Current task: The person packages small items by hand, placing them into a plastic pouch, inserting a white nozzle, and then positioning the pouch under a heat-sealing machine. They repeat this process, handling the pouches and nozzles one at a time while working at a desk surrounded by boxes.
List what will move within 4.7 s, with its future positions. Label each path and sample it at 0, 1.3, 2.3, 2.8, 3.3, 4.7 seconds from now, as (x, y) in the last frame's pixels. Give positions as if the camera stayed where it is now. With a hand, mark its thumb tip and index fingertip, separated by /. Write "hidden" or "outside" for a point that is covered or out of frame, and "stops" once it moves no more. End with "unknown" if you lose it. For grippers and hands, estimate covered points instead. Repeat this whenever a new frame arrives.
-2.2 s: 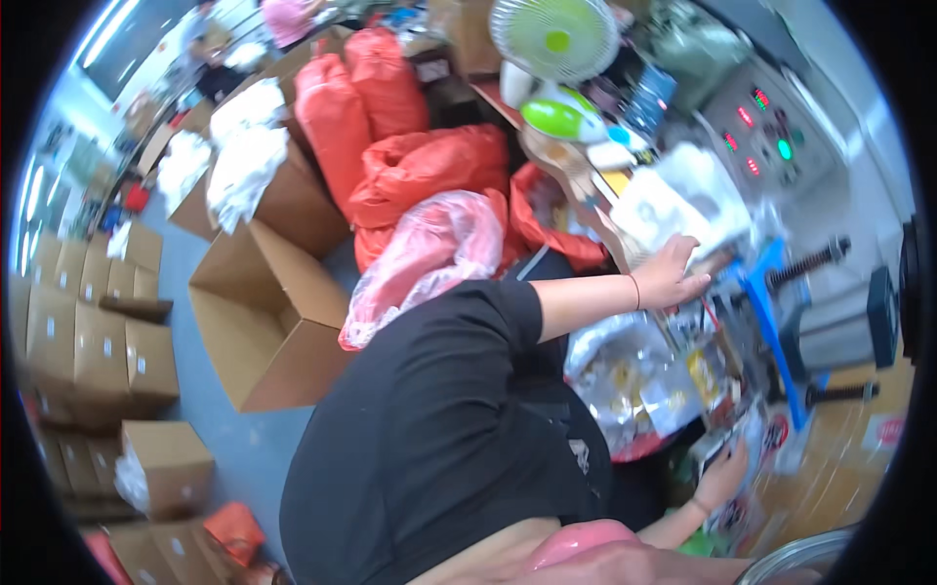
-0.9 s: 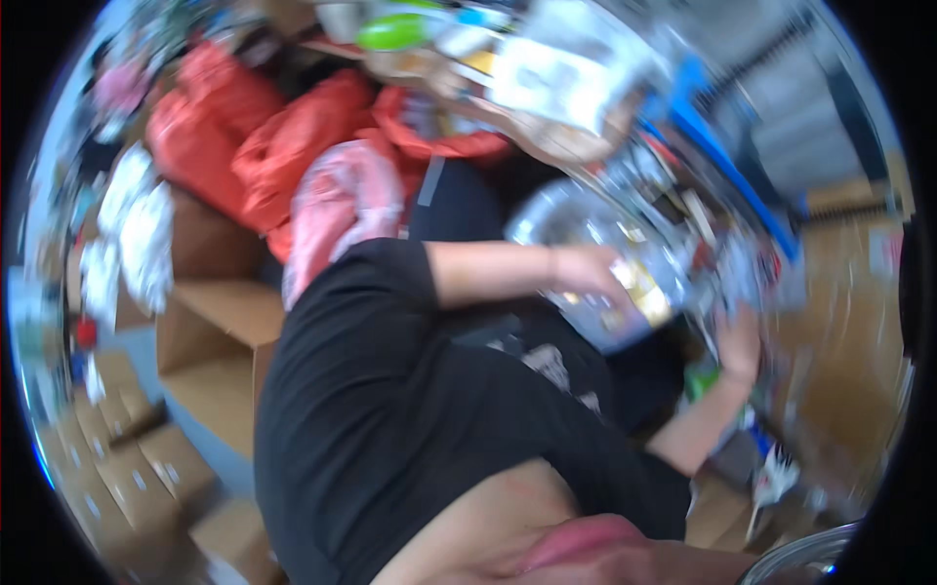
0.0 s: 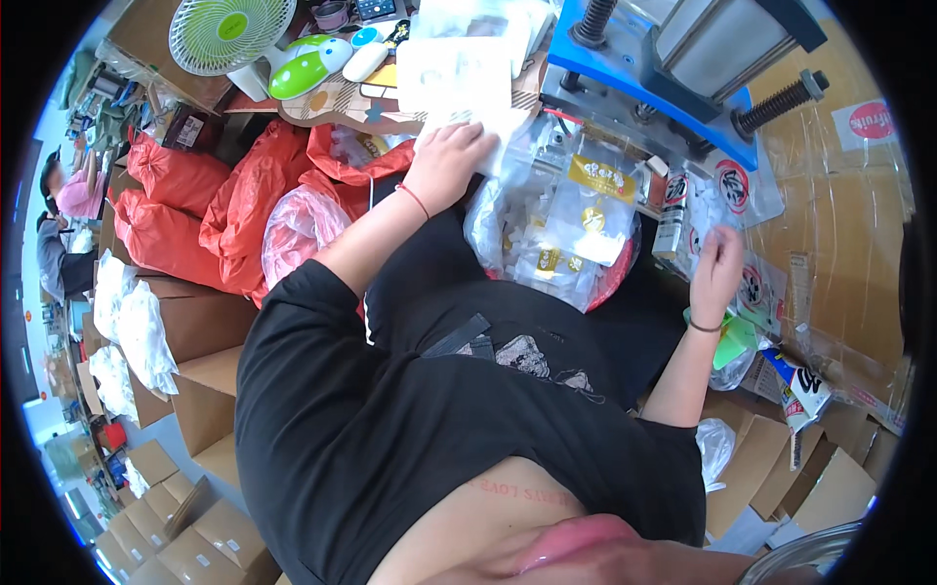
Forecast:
clear pouch with gold label: (480, 137) (592, 185) hidden hidden hidden hidden
clear pouch with gold label: hidden (459, 77) (598, 207) (615, 263) (625, 264) (584, 179)
white plastic nozzle: (719, 231) (609, 134) hidden hidden hidden hidden
white plastic nozzle: hidden hidden (671, 200) (657, 222) (674, 213) hidden
left hand: (483, 153)/(481, 122) (594, 179)/(594, 179) (579, 211)/(573, 206) (605, 244)/(605, 251) (615, 251)/(617, 261) (578, 171)/(572, 159)
right hand: (705, 233)/(710, 228) (676, 239)/(678, 228) (670, 206)/(674, 190) (661, 218)/(662, 214) (681, 206)/(681, 205) (706, 216)/(710, 193)

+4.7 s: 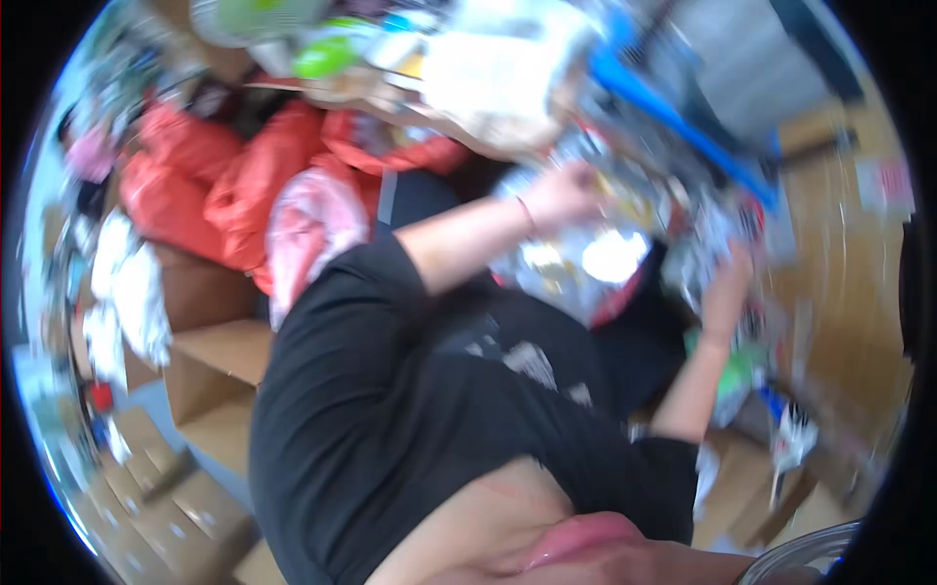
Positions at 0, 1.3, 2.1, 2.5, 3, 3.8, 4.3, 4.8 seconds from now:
clear pouch with gold label: hidden (621, 287) (640, 291) (628, 217) (628, 224) hidden hidden hidden
clear pouch with gold label: hidden (494, 86) (494, 86) (494, 86) (528, 145) (626, 279) (650, 224) (650, 224)
clear pouch with gold label: hidden hidden hidden hidden hidden (524, 106) (557, 64) (616, 214)
white plastic nozzle: hidden (671, 239) (682, 252) (654, 164) hidden hidden hidden hidden
white plastic nozzle: hidden hidden hidden hidden (737, 273) (669, 237) hidden hidden
white plastic nozzle: hidden hidden hidden hidden hidden hidden (742, 268) (689, 235)
left hand: (612, 203)/(607, 190) (618, 274)/(615, 283) (643, 280)/(645, 287) (631, 221)/(633, 220) (544, 162)/(552, 137) (627, 281)/(634, 279) (581, 131)/(598, 102) (596, 216)/(582, 212)
right hand: (723, 262)/(730, 241) (680, 234)/(673, 233) (688, 244)/(680, 239) (691, 276)/(694, 263) (728, 277)/(737, 262) (697, 245)/(704, 222) (739, 283)/(750, 266) (690, 242)/(690, 237)

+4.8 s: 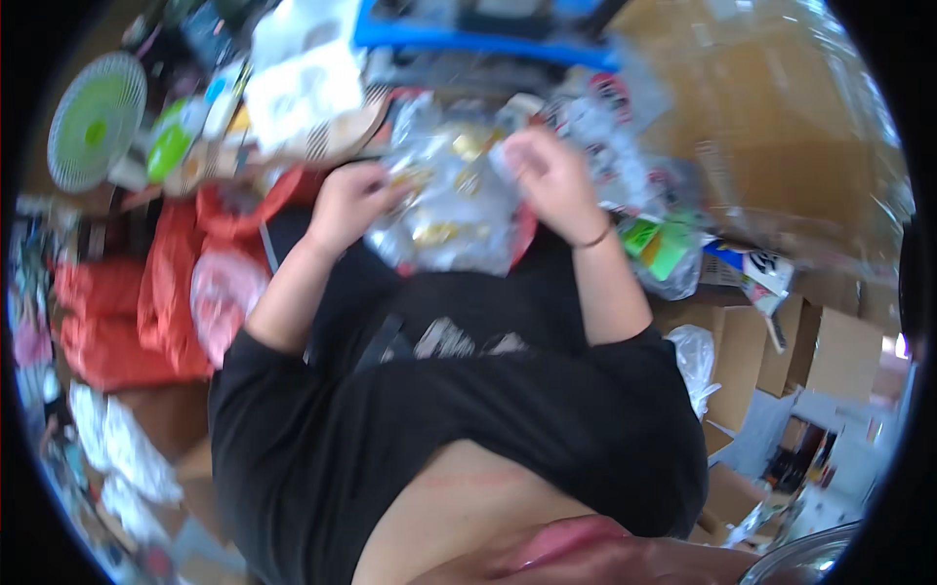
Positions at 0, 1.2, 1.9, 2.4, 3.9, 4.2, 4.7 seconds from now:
clear pouch with gold label: (419, 175) (432, 179) (439, 194) hidden hidden hidden hidden
clear pouch with gold label: (305, 97) (305, 97) (432, 170) (496, 238) hidden hidden hidden
clear pouch with gold label: hidden hidden (281, 135) (281, 135) (467, 249) (439, 183) (444, 190)
clear pouch with gold label: hidden hidden hidden hidden (281, 137) (281, 137) (312, 160)
white plastic nozzle: (502, 154) (436, 115) hidden hidden hidden hidden hidden
white plastic nozzle: hidden hidden hidden hidden (491, 184) (433, 117) hidden
left hand: (403, 189)/(392, 192) (429, 163)/(436, 158) (392, 189)/(388, 191) (469, 242)/(478, 237) (459, 238)/(468, 236) (439, 187)/(447, 177) (329, 172)/(318, 139)
right hand: (506, 160)/(506, 154) (552, 204)/(552, 190) (494, 181)/(490, 175) (514, 171)/(511, 147) (496, 170)/(493, 165) (563, 166)/(567, 145) (582, 163)/(588, 154)

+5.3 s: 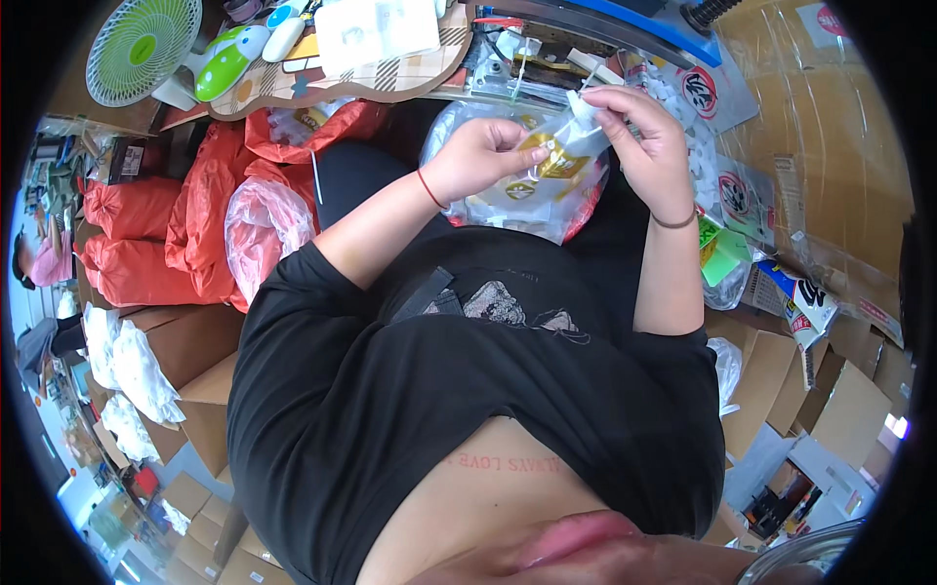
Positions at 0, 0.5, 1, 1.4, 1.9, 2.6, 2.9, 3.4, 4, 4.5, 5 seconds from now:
clear pouch with gold label: (553, 152) (569, 185) (583, 197) (551, 136) (536, 122) hidden hidden hidden hidden hidden hidden
clear pouch with gold label: (376, 32) (376, 32) (376, 32) (376, 32) (346, 29) (502, 264) (543, 261) (548, 159) (544, 127) hidden hidden
clear pouch with gold label: hidden hidden hidden hidden hidden (376, 29) (376, 29) (376, 29) (383, 34) (544, 137) (574, 178)
white plastic nozzle: (581, 102) (610, 122) (630, 141) (563, 74) hidden hidden hidden hidden hidden hidden hidden
white plastic nozzle: hidden hidden hidden hidden (676, 161) (573, 187) (597, 184) hidden hidden hidden hidden
white plastic nozzle: hidden hidden hidden hidden hidden hidden hidden hidden (683, 149) (600, 70) (604, 111)
left hand: (544, 155)/(539, 161) (571, 172)/(574, 182) (586, 181)/(590, 186) (549, 141)/(554, 135) (401, 59)/(392, 32) (517, 251)/(509, 246) (546, 254)/(547, 256) (545, 166)/(552, 158) (420, 48)/(406, 27) (516, 137)/(513, 142) (567, 177)/(572, 183)
right hand: (609, 116)/(598, 103) (632, 120)/(624, 114) (635, 134)/(625, 129) (657, 145)/(661, 136) (674, 171)/(671, 155) (596, 188)/(589, 180) (625, 178)/(613, 178) (666, 133)/(671, 113) (680, 142)/(688, 135) (588, 85)/(586, 86) (618, 105)/(615, 110)

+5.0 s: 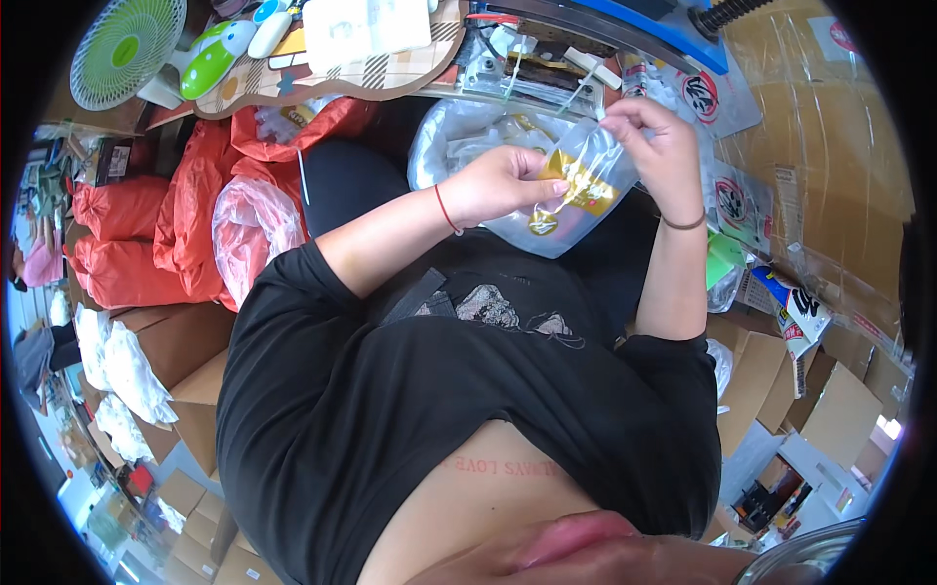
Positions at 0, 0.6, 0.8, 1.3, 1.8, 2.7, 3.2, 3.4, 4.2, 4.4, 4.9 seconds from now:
clear pouch with gold label: (571, 190) (540, 116) (544, 123) (544, 123) hidden hidden hidden hidden hidden hidden hidden
clear pouch with gold label: (367, 26) (367, 26) (367, 26) (479, 89) (569, 197) (540, 120) hidden hidden hidden hidden hidden
clear pouch with gold label: hidden hidden hidden (368, 6) (368, 6) (434, 67) (554, 186) (567, 206) (538, 130) (538, 130) hidden
clear pouch with gold label: hidden hidden hidden hidden hidden (365, 16) (365, 16) (365, 16) (365, 16) (365, 27) (528, 137)
white plastic nozzle: (606, 120) (553, 52) hidden hidden hidden hidden hidden hidden hidden hidden hidden
white plastic nozzle: hidden (634, 140) (642, 156) (588, 137) (608, 126) hidden hidden hidden hidden hidden hidden
white plastic nozzle: hidden hidden hidden hidden hidden (670, 142) (607, 122) (616, 140) hidden hidden hidden
white plastic nozzle: hidden hidden hidden hidden hidden hidden hidden hidden (658, 187) (675, 173) (588, 90)
left hand: (563, 189)/(568, 194) (541, 119)/(549, 114) (466, 51)/(444, 34) (448, 100)/(442, 98) (569, 191)/(573, 187) (418, 87)/(418, 67) (546, 173)/(551, 183) (562, 191)/(571, 200) (470, 54)/(454, 33) (412, 63)/(400, 29) (511, 151)/(505, 149)
right hand: (621, 115)/(618, 119) (640, 129)/(637, 133) (644, 140)/(638, 152) (598, 130)/(601, 131) (616, 117)/(612, 112) (669, 152)/(664, 138) (614, 107)/(607, 109) (621, 125)/(616, 129) (651, 193)/(649, 173) (672, 184)/(671, 169) (587, 108)/(583, 104)

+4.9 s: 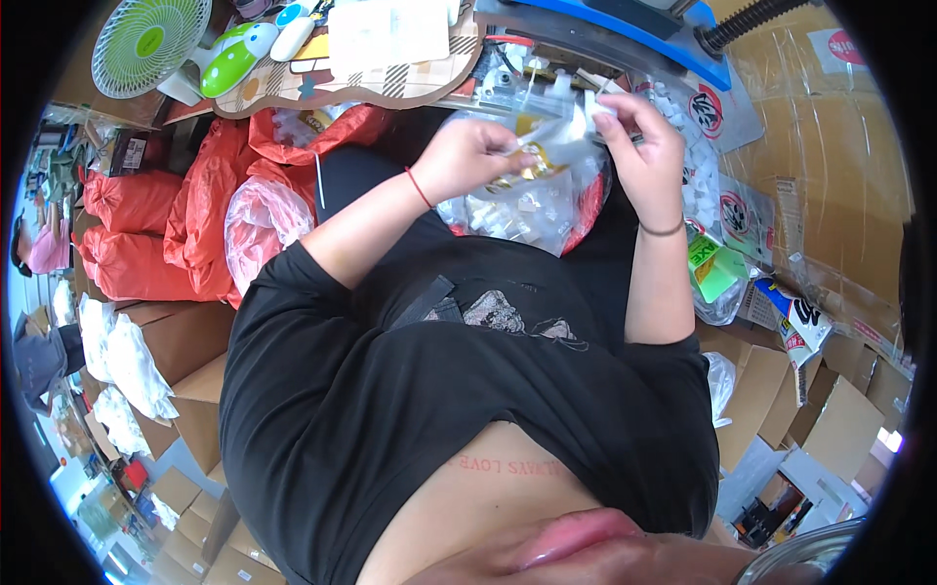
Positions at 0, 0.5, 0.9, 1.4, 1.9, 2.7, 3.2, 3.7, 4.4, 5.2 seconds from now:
clear pouch with gold label: (542, 149) (561, 150) (556, 140) (556, 140) hidden hidden hidden hidden hidden hidden
clear pouch with gold label: (388, 34) (388, 34) (385, 28) (513, 108) (566, 202) (551, 141) (549, 141) hidden hidden hidden
clear pouch with gold label: hidden hidden hidden (393, 33) (393, 33) (393, 33) (451, 93) (546, 196) (549, 143) hidden
clear pouch with gold label: hidden hidden hidden hidden hidden hidden (383, 40) (383, 40) (383, 40) (559, 172)
white plastic nozzle: (597, 107) (575, 88) hidden hidden hidden hidden hidden hidden hidden hidden
white plastic nozzle: hidden hidden (666, 187) (667, 147) (612, 151) hidden hidden hidden hidden hidden
white plastic nozzle: hidden hidden hidden hidden hidden (654, 162) (639, 151) (590, 126) hidden hidden
left hand: (526, 162)/(520, 160) (562, 165)/(569, 157) (452, 43)/(424, 15) (486, 122)/(490, 116) (566, 179)/(567, 185) (544, 121)/(545, 111) (434, 95)/(429, 87) (545, 192)/(543, 192) (507, 83)/(492, 67) (540, 172)/(538, 179)
right hand: (596, 123)/(593, 120) (657, 133)/(661, 117) (666, 193)/(662, 180) (667, 151)/(669, 142) (622, 137)/(616, 134) (650, 159)/(645, 145) (636, 152)/(634, 148) (586, 126)/(584, 118) (671, 164)/(675, 145) (612, 120)/(613, 120)

